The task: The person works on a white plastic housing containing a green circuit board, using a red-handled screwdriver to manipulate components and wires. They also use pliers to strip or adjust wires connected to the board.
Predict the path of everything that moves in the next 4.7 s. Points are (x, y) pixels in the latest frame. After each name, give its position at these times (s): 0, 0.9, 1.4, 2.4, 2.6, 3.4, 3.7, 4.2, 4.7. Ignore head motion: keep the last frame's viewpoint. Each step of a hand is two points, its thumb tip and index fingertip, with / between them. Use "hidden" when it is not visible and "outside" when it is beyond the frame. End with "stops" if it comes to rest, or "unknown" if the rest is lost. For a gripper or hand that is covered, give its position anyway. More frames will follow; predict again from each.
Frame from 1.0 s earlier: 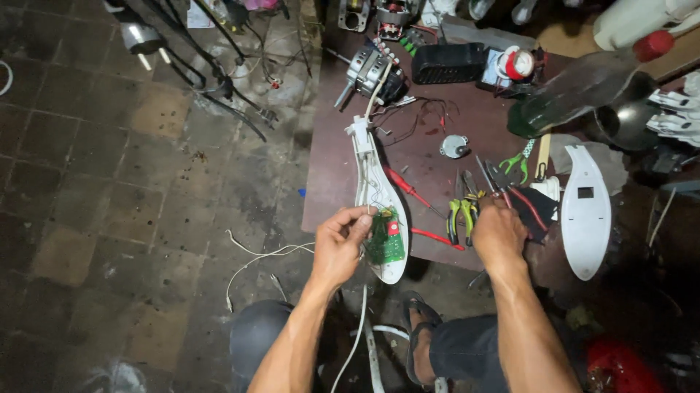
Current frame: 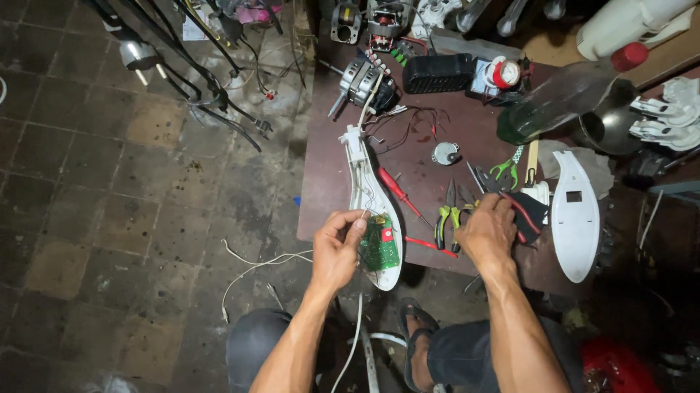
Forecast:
yellow and black utility knife: (469, 205) (411, 238) (415, 237) (472, 206) (467, 208) (466, 201) stops
thin white wire: (365, 213) (382, 217) (385, 219) (369, 222) (374, 215) (392, 222) (403, 225) (402, 230) (401, 230)
left hand: (365, 220)/(370, 214) (384, 220)/(387, 224) (389, 222)/(390, 229) (404, 227)/(365, 239) (385, 212)/(381, 233) (391, 223)/(400, 235) (401, 227)/(404, 241) (404, 235)/(403, 231) (404, 235)/(409, 239)
right hand: (463, 230)/(492, 200) (412, 253)/(403, 218) (417, 252)/(403, 220) (454, 226)/(478, 203) (461, 224)/(485, 200) (409, 219)/(404, 201) (410, 221)/(406, 216) (408, 223)/(407, 226) (409, 222)/(408, 226)

